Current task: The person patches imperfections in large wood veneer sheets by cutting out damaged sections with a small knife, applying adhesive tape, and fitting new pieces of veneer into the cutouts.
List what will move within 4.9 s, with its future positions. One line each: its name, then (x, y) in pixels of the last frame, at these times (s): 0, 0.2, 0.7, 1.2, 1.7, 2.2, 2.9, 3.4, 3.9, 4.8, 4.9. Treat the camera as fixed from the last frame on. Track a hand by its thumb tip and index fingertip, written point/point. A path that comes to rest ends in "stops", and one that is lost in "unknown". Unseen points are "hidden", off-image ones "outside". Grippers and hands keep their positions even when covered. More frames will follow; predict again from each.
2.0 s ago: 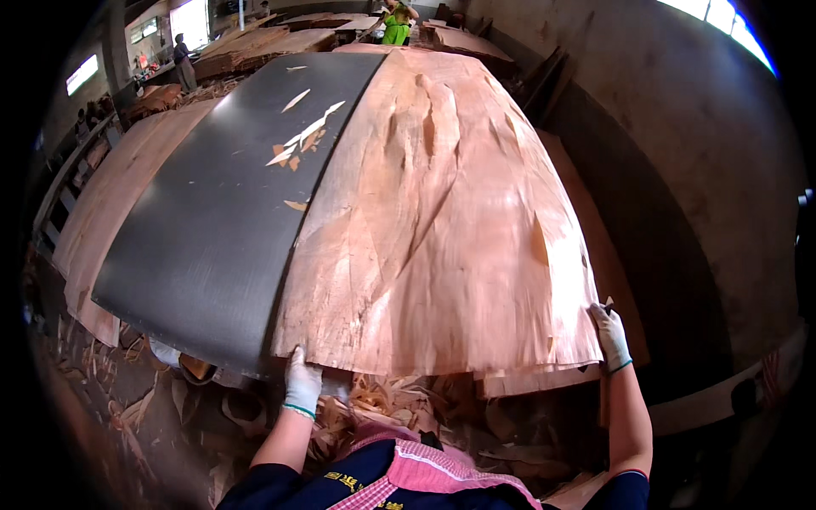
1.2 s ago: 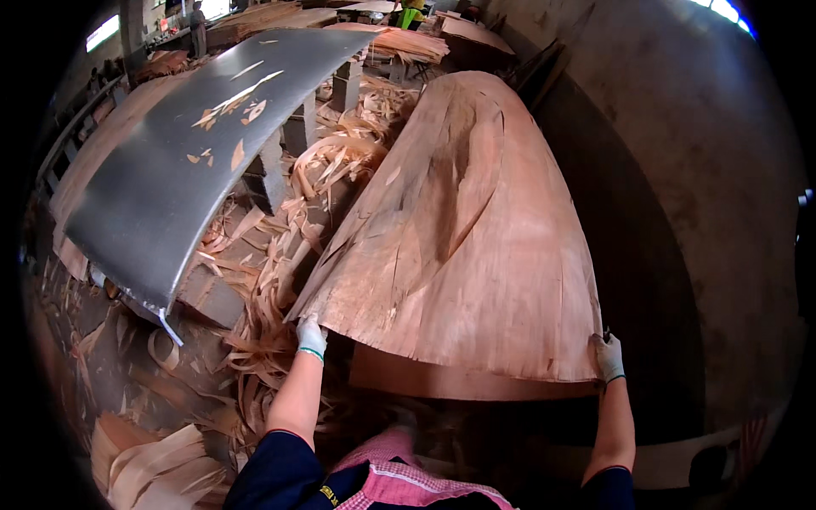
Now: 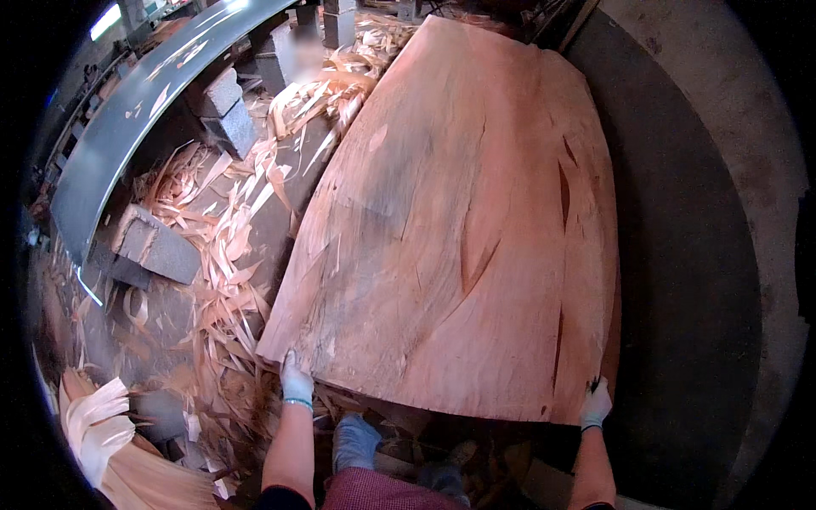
large veneer sheet with gray stain: (459, 223) (459, 225) (448, 237) (437, 264) (448, 317) (445, 310) (452, 293) (503, 261) (528, 252) (488, 270) (488, 270)
small dark knife: (595, 384) (587, 391) (585, 386) (578, 388) (559, 382) (549, 383) (544, 383) (542, 421) (584, 436) (521, 425) (513, 424)
long bamboo stick: hidden hidden hidden (544, 427) (544, 427) (544, 427) (544, 427) hidden hidden (554, 319) (546, 319)
left hand: (290, 351)/(297, 345) (297, 366)/(299, 358) (307, 362)/(311, 355) (318, 371)/(317, 373) (312, 377)/(309, 368) (311, 380)/(309, 376) (203, 458)/(194, 457) (443, 403)/(437, 384) (437, 398)/(431, 380) (463, 292)/(448, 287) (458, 286)/(443, 283)
right hand: (589, 386)/(597, 382) (582, 393)/(595, 384) (579, 385)/(591, 375) (574, 388)/(584, 380) (557, 384)/(565, 383) (546, 384)/(552, 382) (542, 387)/(549, 385) (536, 420)/(544, 416) (582, 435)/(590, 433) (518, 418)/(519, 419) (511, 418)/(513, 420)

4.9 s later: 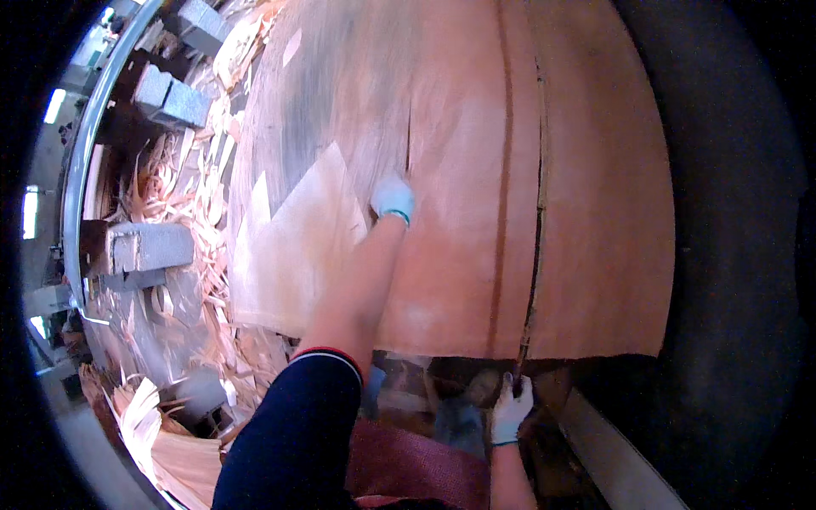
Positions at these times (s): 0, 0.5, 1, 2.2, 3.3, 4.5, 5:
small dark knife: (516, 385) (504, 372) (423, 338) (268, 351) (329, 477) (162, 357) (152, 354)
long bamboo stick: (541, 217) (505, 169) (408, 173) hidden (113, 344) (42, 325) (64, 308)
long thin veneer strip: (380, 140) (298, 128) (287, 273) (104, 308) (230, 288) stops
left hand: (412, 177)/(395, 178) (258, 176)/(258, 178) (337, 302)/(327, 277) unknown
right hand: (513, 377)/(517, 379) (496, 366)/(504, 364) (407, 332)/(413, 328) (253, 349)/(265, 356) (317, 480)/(326, 475) (153, 354)/(165, 353) (146, 355)/(156, 353)

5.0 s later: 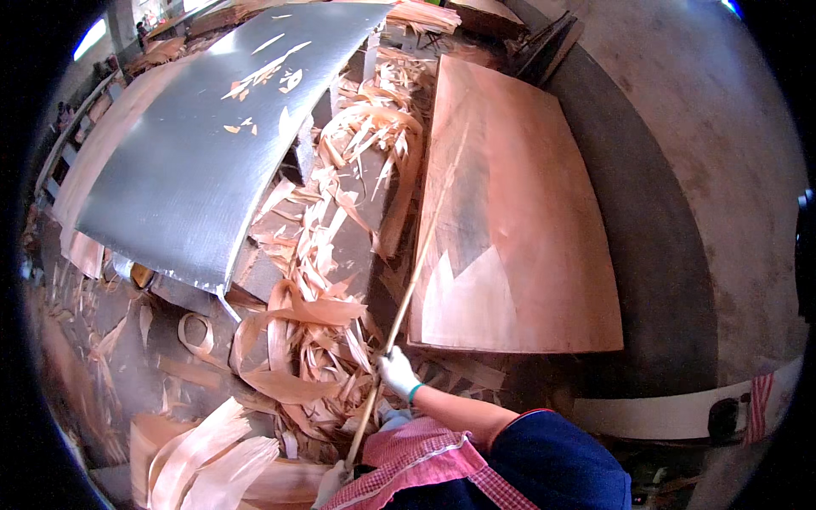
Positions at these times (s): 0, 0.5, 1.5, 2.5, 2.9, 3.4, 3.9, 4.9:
small dark knife: (385, 353) (369, 331) (175, 204) (67, 238) (55, 249) (54, 245) (79, 266) (84, 257)
long bamboo stick: (421, 261) (391, 283) (163, 221) (66, 222) (54, 231) (57, 216) (65, 203) (84, 224)
large veneer sheet with torn edge: (108, 147) (108, 147) (108, 147) (108, 147) (108, 147) (108, 147) (108, 147) (91, 226)
left hand: (354, 471)/(348, 473) (314, 429)/(306, 431) (222, 456)/(214, 449) (119, 402)/(122, 406) unknown
right hand: (378, 353)/(385, 354) (360, 319)/(356, 330) (159, 166)/(161, 173) (64, 231)/(64, 231) (51, 249)/(55, 247) (52, 234)/(54, 235) (79, 267)/(81, 265) (83, 257)/(85, 258)

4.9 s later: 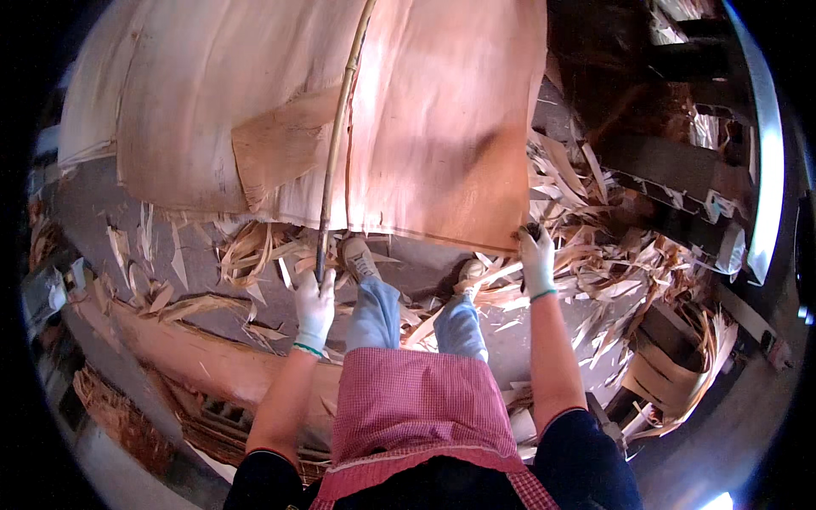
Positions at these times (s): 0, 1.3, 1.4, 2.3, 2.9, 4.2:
small dark knife: (530, 235) (252, 199) (318, 188) (358, 184) (261, 166) (206, 182)
long bamboo stick: (344, 102) (235, 171) hidden hidden hidden hidden
large veneer sheet with torn edge: (408, 102) (360, 14) (356, 23) (348, 59) (329, 64) (252, 45)
small jagged veneer scrap: (283, 147) hidden hidden (266, 120) (256, 119) (184, 108)
left hand: (330, 272)/(323, 284) (264, 242)/(266, 235) (276, 248)/(269, 235) (246, 238)/(232, 229) (244, 196)/(257, 224) (210, 232)/(214, 249)
right hand: (522, 232)/(520, 229) (251, 210)/(245, 199) (306, 196)/(306, 186) (349, 186)/(353, 184) (262, 174)/(260, 162) (195, 193)/(214, 176)

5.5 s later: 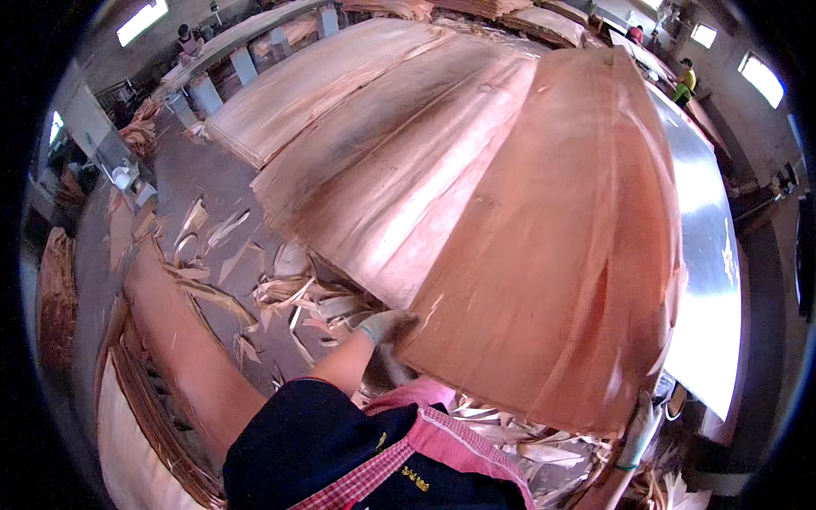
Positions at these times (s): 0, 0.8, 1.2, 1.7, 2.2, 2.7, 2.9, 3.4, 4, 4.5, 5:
small dark knife: (654, 402) (737, 359) (722, 370) (714, 374) (695, 391) (702, 406) (704, 412) (709, 426) (716, 456) (719, 377) (687, 405)
long bamboo stick: hidden hidden hidden hidden hidden (692, 415) (704, 417) (717, 409) (750, 356) (731, 309) (708, 295)
large veneer sheet with torn edge: (561, 229) (718, 251) (743, 284) (746, 274) (753, 280) (770, 297) (776, 304) (769, 307) (779, 346) stops
small jagged veneer scrap: hidden hidden hidden (726, 325) (733, 347) (733, 356) (733, 356) (733, 356) (733, 356) (733, 356) (712, 380)
left hand: (414, 317)/(419, 325) (611, 284)/(604, 281) (642, 317)/(636, 310) (640, 317)/(635, 310) (622, 310)/(612, 303) (653, 318)/(650, 300) (658, 326)/(654, 309) (659, 322)/(653, 303) (671, 317)/(669, 301) (710, 349)/(706, 351) (679, 349)/(678, 347)
right hand: (644, 396)/(639, 396) (731, 353)/(728, 356) (718, 366)/(717, 373) (710, 370)/(708, 372) (694, 390)/(694, 392) (682, 441)/(682, 444) (690, 451)/(692, 452) (710, 423)/(711, 424) (715, 454)/(717, 453) (716, 377)/(720, 375) (698, 394)/(698, 393)

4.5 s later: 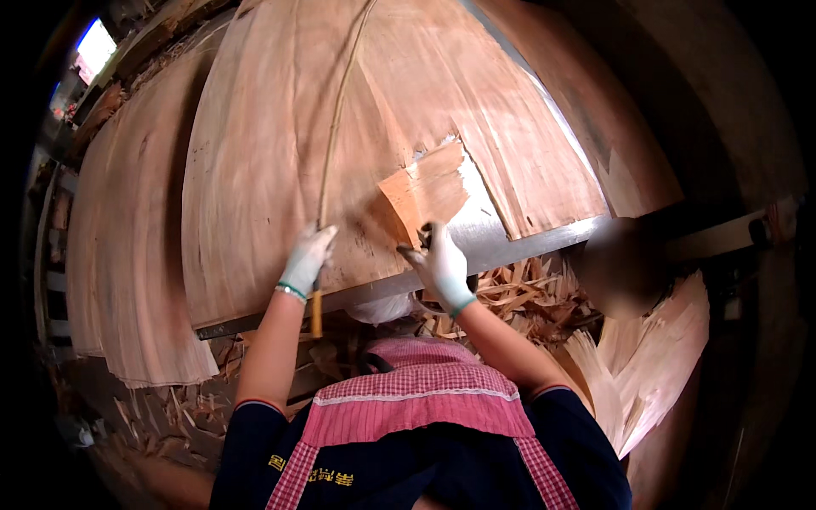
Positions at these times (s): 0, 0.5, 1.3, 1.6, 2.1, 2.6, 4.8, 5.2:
small dark knife: (425, 237) (436, 289) (566, 277) (557, 243) (561, 229) (554, 243) (587, 258) (535, 337)
long bamboo stick: (335, 127) (313, 141) (342, 89) (305, 94) (290, 132) (296, 115) (317, 165) (367, 102)
large veneer sheet with torn edge: (376, 127) (376, 127) (376, 127) (473, 68) (360, 90) (369, 87) (347, 132) (347, 132)
small jagged veneer scrap: (427, 191) (458, 222) (548, 276) hidden hidden hidden hidden hidden
left hand: (336, 228)/(333, 236) (313, 257)/(304, 259) (316, 270)/(312, 276) (306, 303)/(302, 308) (278, 297)/(296, 304) (291, 300)/(289, 300) (337, 305)/(337, 317) (359, 216)/(353, 216)
right hand: (411, 246)/(427, 230) (447, 259)/(454, 253) (562, 274)/(560, 273) (561, 212)/(559, 219) (572, 185)/(574, 188) (554, 220)/(559, 219) (596, 244)/(591, 242) (529, 331)/(525, 332)

